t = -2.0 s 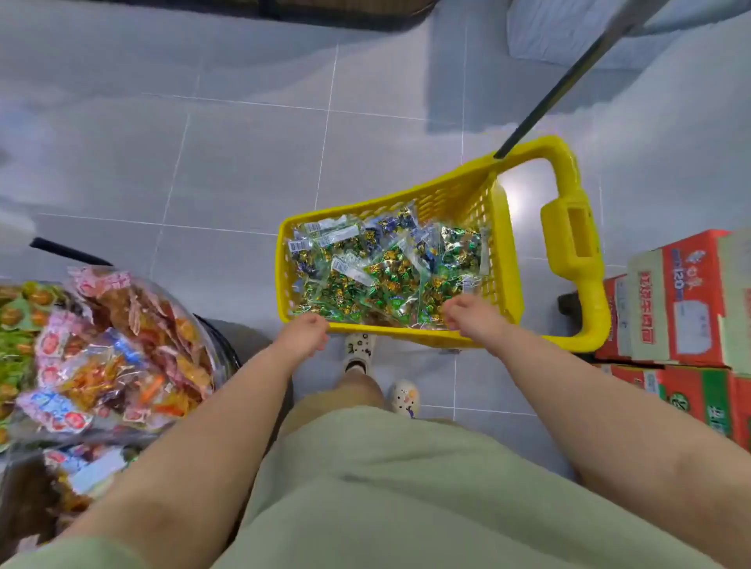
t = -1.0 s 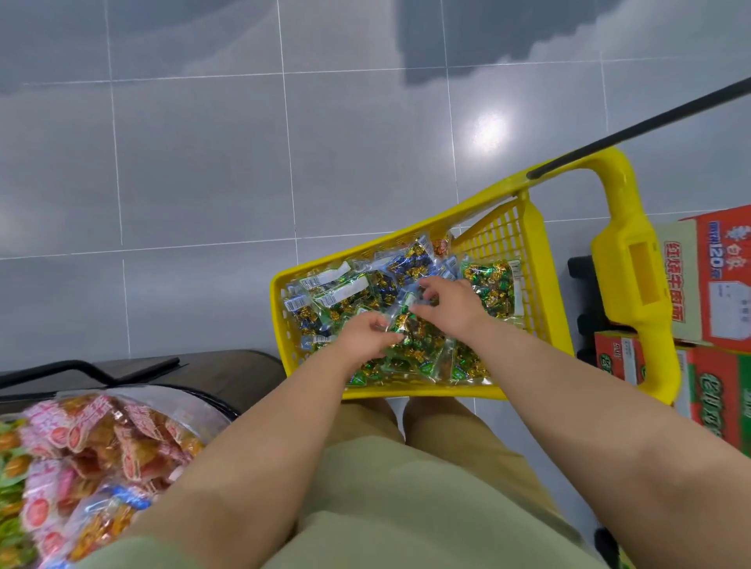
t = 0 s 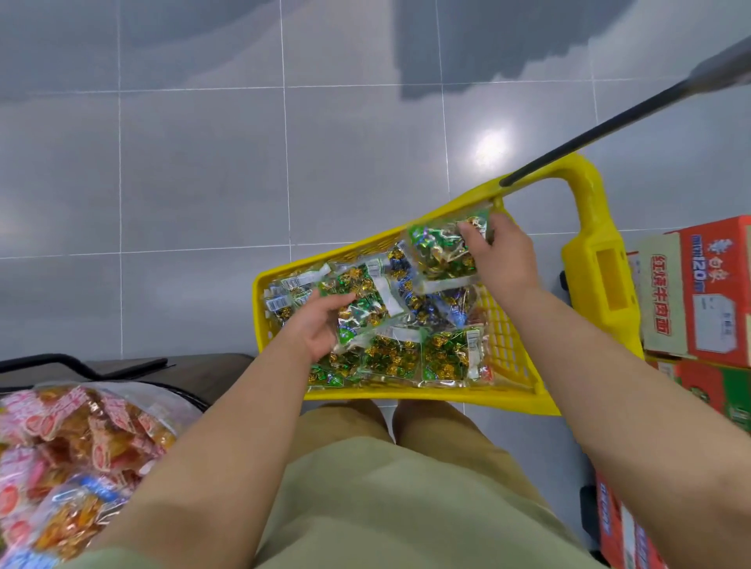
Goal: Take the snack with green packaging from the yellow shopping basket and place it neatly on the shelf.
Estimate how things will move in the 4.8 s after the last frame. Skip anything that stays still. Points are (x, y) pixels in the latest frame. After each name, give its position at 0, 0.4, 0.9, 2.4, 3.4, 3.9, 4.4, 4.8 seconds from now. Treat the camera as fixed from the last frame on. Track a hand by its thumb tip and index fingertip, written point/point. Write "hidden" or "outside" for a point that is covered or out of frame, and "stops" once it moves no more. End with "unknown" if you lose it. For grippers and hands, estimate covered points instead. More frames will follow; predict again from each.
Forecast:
green snack packet: (447, 249) (370, 305) (348, 334) outside outside outside outside outside
green snack packet: (452, 354) (451, 354) (450, 354) outside outside outside outside outside
left hand: (360, 302)/(318, 290) (377, 299)/(333, 284) (356, 321)/(309, 321) outside outside outside outside outside
right hand: (463, 221)/(482, 239) (381, 270)/(399, 289) (452, 359)/(451, 320) outside outside outside outside outside

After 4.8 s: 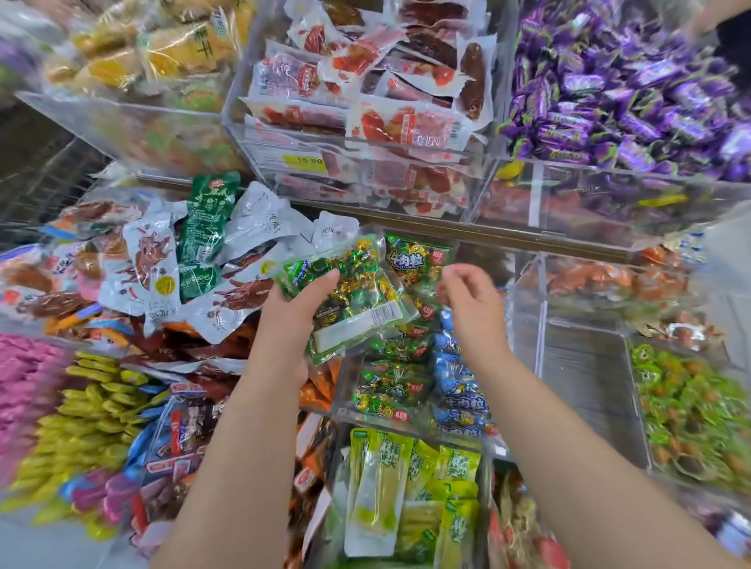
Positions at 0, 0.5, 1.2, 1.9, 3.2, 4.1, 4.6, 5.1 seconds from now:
green snack packet: hidden (347, 338) (330, 345) (327, 340) (412, 345) (407, 300) stops
green snack packet: (349, 296) (405, 315) (387, 345) (410, 286) (413, 272) stops
left hand: (342, 271)/(310, 266) (343, 284)/(297, 291) (376, 324)/(343, 303) (324, 294)/(290, 287) (383, 325)/(385, 303) (362, 330)/(331, 274) (363, 329)/(331, 273) (400, 346)/(403, 324)
right hand: (439, 272)/(436, 274) (411, 327)/(419, 300) (392, 352)/(417, 305) (412, 298)/(431, 289) (429, 346)/(449, 328) (401, 307)/(461, 268) (394, 310)/(463, 269) (474, 349)/(471, 339)

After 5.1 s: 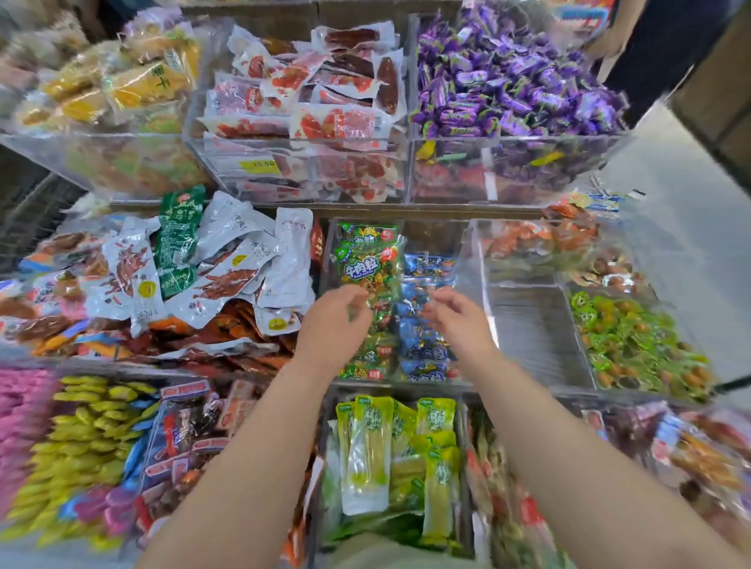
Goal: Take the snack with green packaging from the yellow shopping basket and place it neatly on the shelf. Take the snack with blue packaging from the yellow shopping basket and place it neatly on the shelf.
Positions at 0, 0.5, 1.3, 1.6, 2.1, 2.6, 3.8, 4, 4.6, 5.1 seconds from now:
left hand: (361, 306)/(362, 289) (538, 560)/outside outside outside outside outside outside outside outside outside
right hand: (426, 304)/(423, 296) outside outside outside outside outside outside outside outside outside

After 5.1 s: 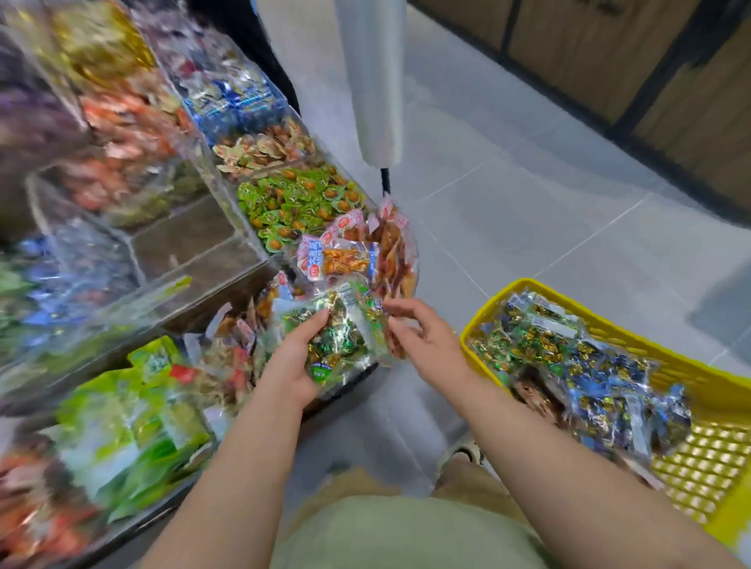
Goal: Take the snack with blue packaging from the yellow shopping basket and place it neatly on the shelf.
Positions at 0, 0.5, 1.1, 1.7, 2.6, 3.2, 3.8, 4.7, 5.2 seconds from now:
green snack packet: (329, 337) (116, 421) outside outside outside outside outside outside outside
green snack packet: (371, 317) (181, 373) (46, 321) outside outside hidden hidden outside outside
left hand: (335, 312)/(342, 317) (105, 392)/(117, 402) outside outside outside outside outside outside outside
right hand: (389, 322)/(382, 307) (172, 382)/(237, 331) (53, 310)/(94, 297) outside outside/(16, 238) outside outside outside outside

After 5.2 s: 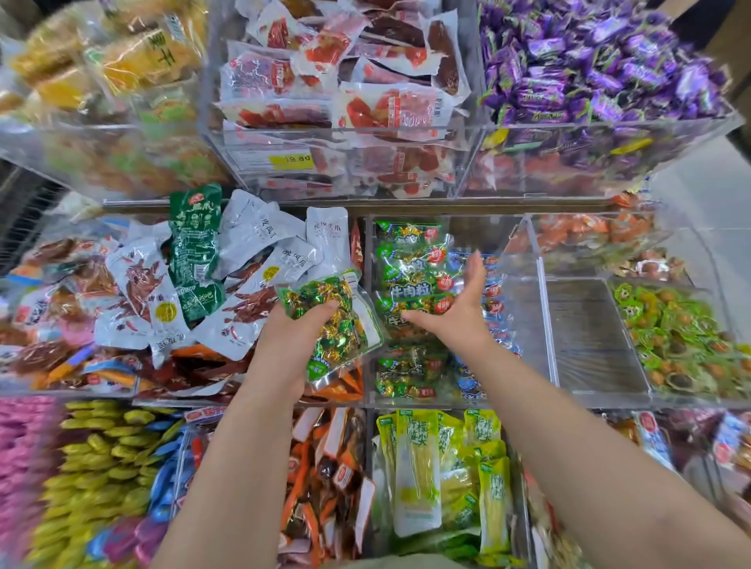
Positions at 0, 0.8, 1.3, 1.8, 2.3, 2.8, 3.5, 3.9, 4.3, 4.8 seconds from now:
green snack packet: (333, 325) (377, 319) (458, 351) (427, 325) (423, 313) (418, 337) (418, 337) (418, 337) (418, 337) hidden
left hand: (336, 293)/(302, 282) (369, 308)/(356, 292) (415, 317)/(460, 285) (415, 355)/(426, 259) (419, 348)/(429, 245) (429, 348)/(419, 248) (434, 348)/(424, 245) (510, 448)/(509, 449) outside outside
right hand: (399, 311)/(468, 248) (427, 320)/(484, 264) (477, 348)/(464, 340) (421, 341)/(455, 304) (409, 329)/(454, 265) (434, 279)/(446, 263) (476, 278)/(465, 287) (570, 426)/(567, 432) outside outside

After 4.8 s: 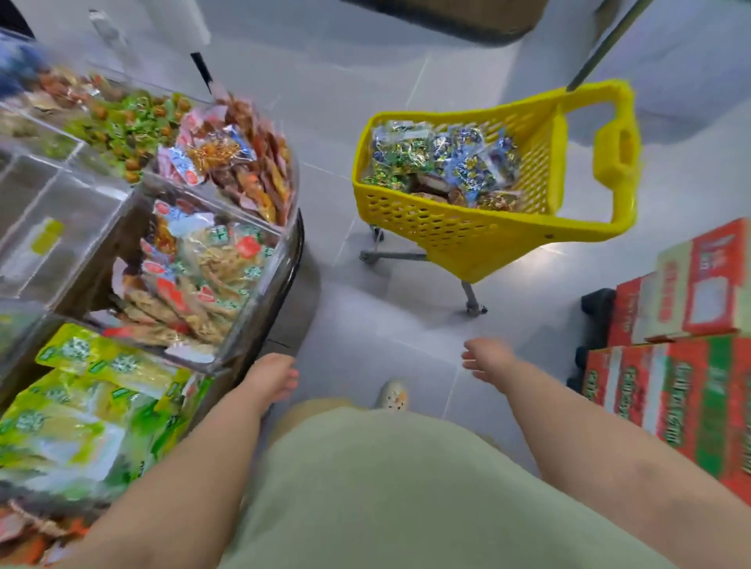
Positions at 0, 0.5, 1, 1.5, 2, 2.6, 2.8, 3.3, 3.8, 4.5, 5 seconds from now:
green snack packet: (385, 180) (385, 180) (385, 180) (385, 180) (405, 186) (352, 162) (359, 161) hidden hidden hidden hidden
green snack packet: (408, 152) (408, 152) (408, 152) (408, 152) (417, 152) (416, 175) (411, 156) (373, 157) (338, 174) (185, 259) (42, 381)
green snack packet: (405, 131) (405, 131) (405, 131) (405, 131) (405, 131) (405, 131) (405, 131) (397, 136) (394, 135) (187, 199) (43, 297)
left hand: (295, 365)/(299, 368) (329, 266)/(330, 271) (344, 173)/(345, 173) (392, 171)/(371, 167) (396, 183)/(385, 184) (344, 160)/(344, 156) (352, 160)/(349, 153) (372, 139)/(355, 146) (335, 147)/(312, 163) (157, 214)/(146, 257) outside
right hand: (466, 348)/(460, 353) (486, 315)/(487, 313) (468, 208)/(465, 207) (453, 157)/(448, 169) (421, 144)/(433, 143) (413, 165)/(428, 162) (413, 137)/(423, 144) (396, 120)/(405, 128) (390, 123)/(404, 134) (228, 194)/(196, 194) (50, 297)/(69, 282)

